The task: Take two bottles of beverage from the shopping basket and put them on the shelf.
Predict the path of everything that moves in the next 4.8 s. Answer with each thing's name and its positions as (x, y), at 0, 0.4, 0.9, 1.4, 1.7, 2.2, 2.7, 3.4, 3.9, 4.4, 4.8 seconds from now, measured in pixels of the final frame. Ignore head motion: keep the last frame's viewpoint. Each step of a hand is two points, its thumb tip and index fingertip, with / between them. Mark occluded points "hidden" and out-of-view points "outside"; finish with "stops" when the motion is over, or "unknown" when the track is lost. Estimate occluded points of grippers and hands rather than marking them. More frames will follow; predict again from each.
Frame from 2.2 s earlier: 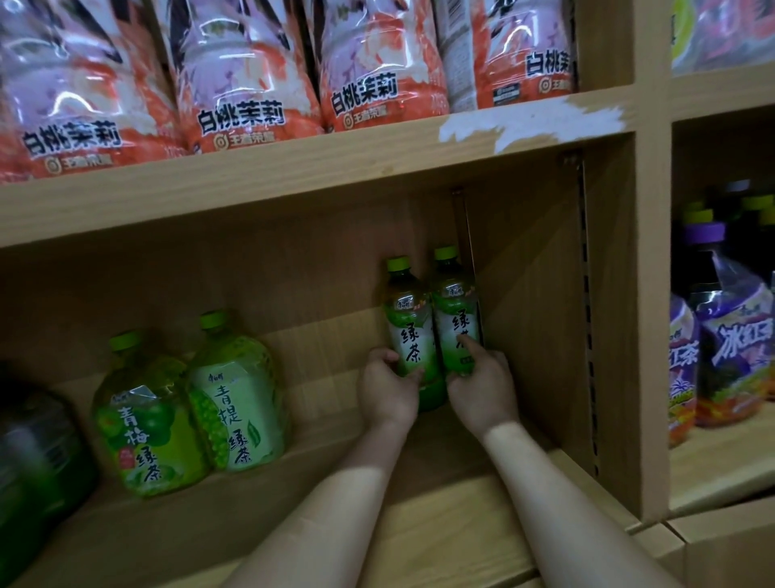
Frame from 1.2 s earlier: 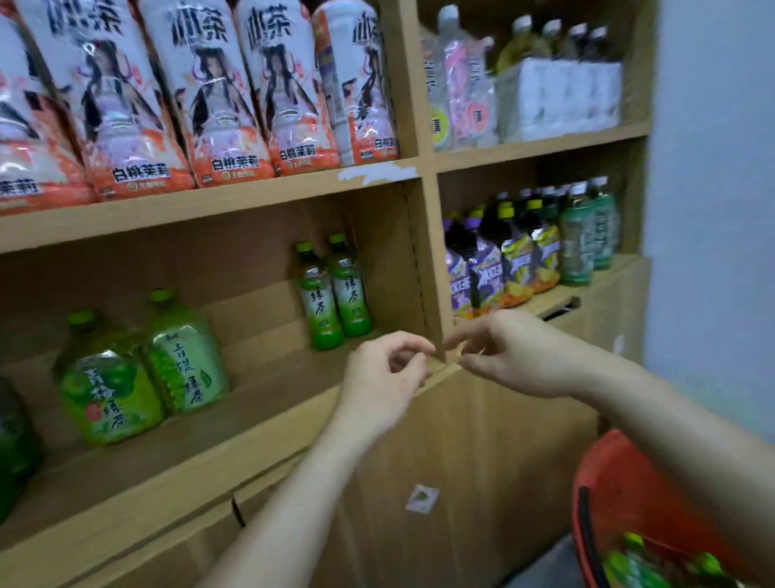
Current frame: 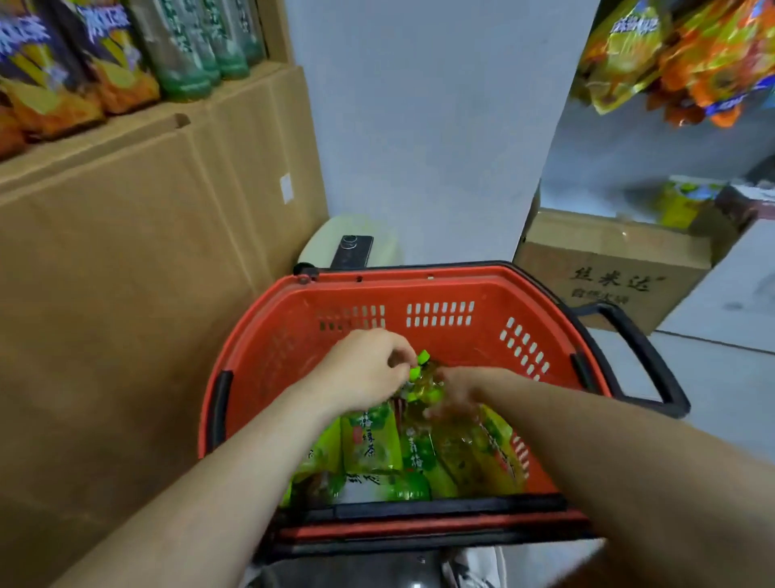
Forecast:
large green plum tea bottle: (466, 449) (454, 405) (402, 283) (350, 273) (307, 295) (316, 294) outside hidden hidden hidden hidden
small green plum tea bottle: hidden (471, 401) (471, 401) (471, 401) (471, 401) (436, 380) hidden hidden hidden hidden hidden
left hand: (406, 360)/(419, 361) (413, 380)/(399, 339) (434, 323)/(393, 259) (397, 297)/(316, 243) (343, 303)/(293, 274) (341, 305)/(307, 276) (33, 309)/outside unknown
right hand: (425, 412)/(436, 374) (429, 348)/(427, 331) (429, 212)/(388, 229) (367, 204)/(374, 236) (412, 327)/(431, 319) (415, 386)/(424, 353) (156, 205)/(220, 150) unknown

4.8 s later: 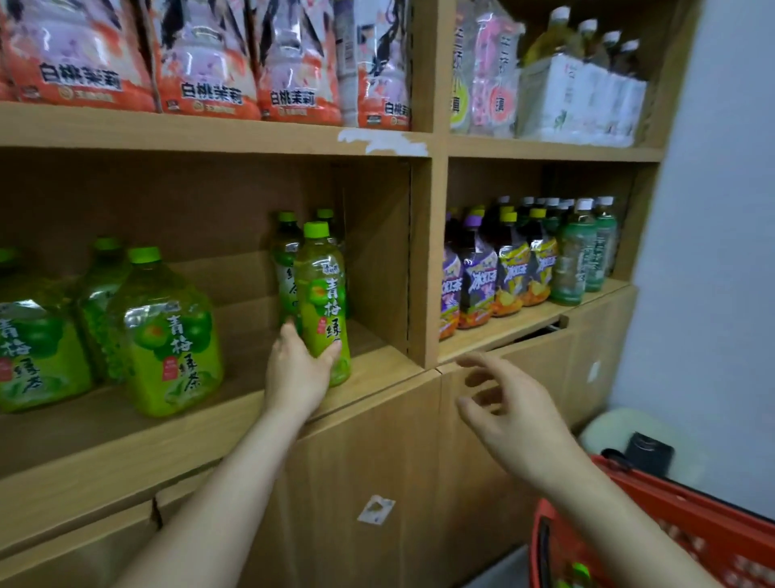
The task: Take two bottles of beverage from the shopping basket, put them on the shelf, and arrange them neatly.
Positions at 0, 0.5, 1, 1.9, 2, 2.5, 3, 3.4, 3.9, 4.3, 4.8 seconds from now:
small green plum tea bottle: (322, 306) hidden hidden hidden hidden (290, 296) (290, 296) (290, 296) (290, 296) (290, 296) (329, 295)
small green tea bottle with green-white label: outside outside outside (704, 557) (702, 555) (382, 479) (88, 407) (101, 391) (34, 378) stops
small green tea bottle with green-white label: outside outside outside outside outside (561, 500) (246, 369) (236, 358) (217, 350) (216, 349) (267, 325)
left hand: (337, 341)/(298, 327) (672, 501)/(691, 497) outside/(665, 574) (701, 508)/(728, 476) (689, 488)/(731, 447) (343, 304)/(380, 180) (95, 287)/(85, 179) (163, 357)/(65, 242) (65, 383)/outside (236, 388)/(159, 331) (276, 351)/(243, 327)
right hand: (453, 400)/(448, 361) outside outside outside outside (553, 378)/(546, 313) (214, 286)/(271, 255) (199, 366)/(247, 270) (162, 388)/(240, 341) (284, 342)/(338, 299) (314, 331)/(345, 306)

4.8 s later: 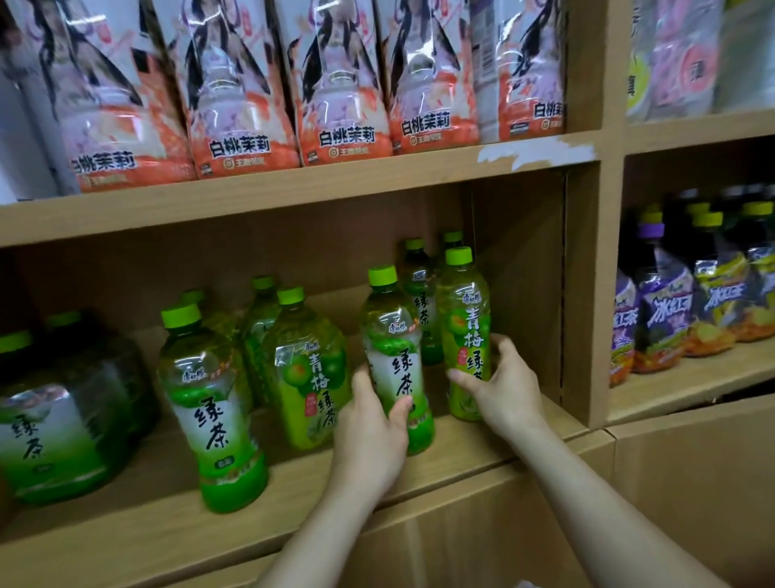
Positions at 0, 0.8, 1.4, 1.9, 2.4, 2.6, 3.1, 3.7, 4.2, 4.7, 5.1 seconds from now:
large green plum tea bottle: (308, 373) (308, 373) (308, 373) (304, 371) (321, 350) (327, 346) (350, 338) (337, 329) stops
small green plum tea bottle: (465, 336) (478, 303) (479, 302) (470, 302) stops
small green tea bottle with green-white label: (211, 412) (211, 412) (211, 412) (211, 411) (260, 405) (270, 399) (266, 370) (291, 365) (413, 354) (492, 322) (498, 319)
small green tea bottle with green-white label: (397, 364) (437, 312) (439, 311) (427, 313) (427, 313) (427, 313) (427, 313) (427, 313) (427, 313) (440, 312) (439, 315)
left hand: (407, 394)/(374, 366) (444, 336)/(430, 324) (434, 371)/(437, 314) (243, 432)/(142, 380) (285, 444)/(253, 416) (294, 438)/(261, 401) (300, 395)/(259, 366) (313, 410)/(291, 377) (411, 410)/(388, 385) (459, 380)/(448, 330) (460, 385)/(450, 333)
right hand: (446, 373)/(480, 342) (487, 337)/(499, 300) (473, 357)/(488, 322) (297, 404)/(338, 338) (306, 387)/(351, 320) (303, 386)/(354, 306) (321, 364)/(381, 313) (323, 346)/(355, 319) (411, 392)/(429, 352) (494, 346)/(517, 321) (504, 341)/(521, 325)

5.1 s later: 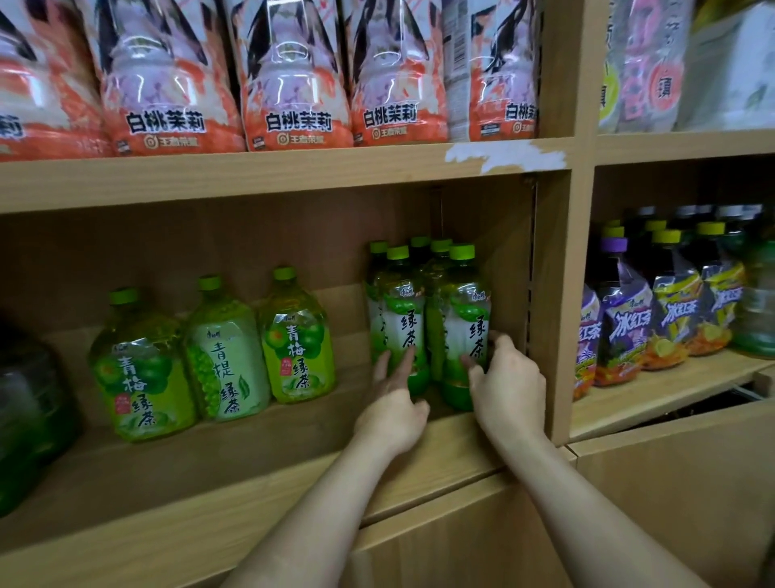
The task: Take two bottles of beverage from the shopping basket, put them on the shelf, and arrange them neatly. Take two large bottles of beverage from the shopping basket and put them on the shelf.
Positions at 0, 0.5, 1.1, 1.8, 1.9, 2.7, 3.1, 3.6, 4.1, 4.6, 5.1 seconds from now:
left hand: (423, 399)/(414, 342) (467, 391)/(465, 338) (712, 566)/(762, 583) outside outside outside outside outside outside outside outside
right hand: (469, 354)/(487, 337) (481, 397)/(490, 351) outside unknown

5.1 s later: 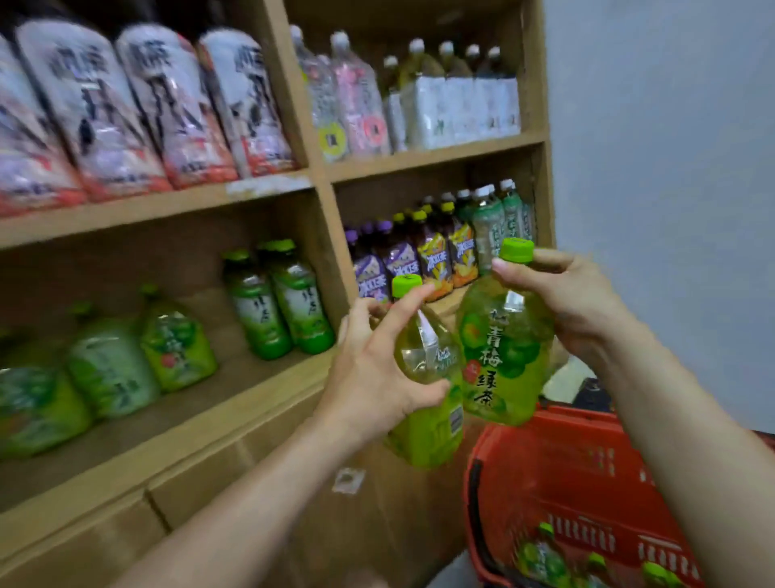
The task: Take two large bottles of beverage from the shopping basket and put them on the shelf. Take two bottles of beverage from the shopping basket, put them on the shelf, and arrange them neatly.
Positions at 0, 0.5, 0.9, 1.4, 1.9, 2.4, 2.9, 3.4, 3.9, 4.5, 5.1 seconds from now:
large green plum tea bottle: (421, 376) (117, 401) (86, 405) (53, 402) (43, 401) stops
large green plum tea bottle: (503, 339) (190, 351) (165, 376) (129, 377) (110, 368) stops
small green tea bottle with green-white label: outside outside outside outside outside outside outside outside (558, 513) (335, 357) (174, 352)
large green plum tea bottle: outside outside outside outside outside outside outside outside (650, 567) (468, 386) (259, 330)
left hand: (448, 387)/(436, 287) (161, 387)/(109, 311) (132, 384)/(71, 331) (98, 388)/(39, 340) (158, 368)/(168, 345) (525, 427)/(541, 429) outside/(587, 567) outside (549, 525)/(548, 474) (320, 367)/(296, 324) (162, 358)/(166, 301)
right hand: (489, 271)/(491, 264) (166, 290)/(179, 288) (129, 316)/(171, 308) (104, 346)/(161, 329) (234, 363)/(233, 350) (630, 455)/(630, 458) (628, 554)/(648, 529) (633, 576)/(652, 568) (619, 519)/(629, 511) (463, 307)/(476, 285) (243, 273)/(254, 258)

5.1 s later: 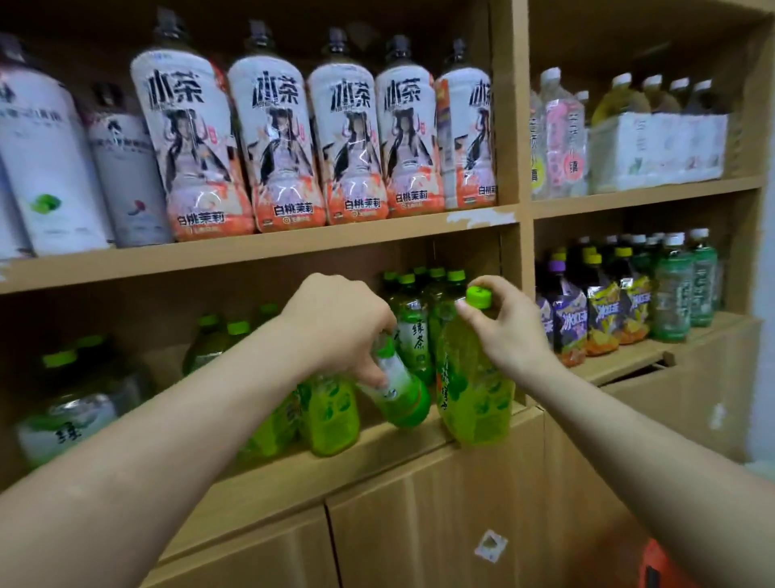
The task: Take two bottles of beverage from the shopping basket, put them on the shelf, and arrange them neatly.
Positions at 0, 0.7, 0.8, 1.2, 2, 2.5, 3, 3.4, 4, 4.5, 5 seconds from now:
large green plum tea bottle: (264, 406) (264, 406) (264, 406) (264, 406) (256, 387) (216, 393) (216, 389) (220, 388) stops
large green plum tea bottle: (328, 406) (328, 406) (328, 406) (328, 406) (314, 377) (296, 379) (283, 370) (279, 369) (288, 362) stops
small green tea bottle with green-white label: (390, 376) (399, 365) (401, 365) (400, 358) (396, 354) (396, 354) (396, 354) (396, 354) (396, 354) (380, 366) (314, 394)
large green plum tea bottle: (475, 370) (449, 373) (452, 372) (451, 364) (441, 364) (441, 364) (441, 364) (441, 364) (441, 364) (443, 361) (351, 365)
left hand: (390, 384)/(386, 323) (422, 308)/(412, 287) (412, 300)/(407, 279) (410, 322)/(382, 274) (288, 398)/(218, 358) (256, 395)/(169, 365) (250, 403)/(170, 365) (249, 409)/(178, 363) (368, 367)/(345, 326) (398, 366)/(366, 345) (339, 401)/(301, 378)
right hand: (453, 305)/(463, 290) (430, 330)/(461, 306) (432, 331)/(462, 303) (441, 325)/(456, 301) (291, 394)/(331, 328) (299, 387)/(313, 325) (265, 375)/(323, 345) (252, 379)/(318, 351) (402, 327)/(414, 294) (427, 374)/(460, 317) (349, 373)/(369, 325)

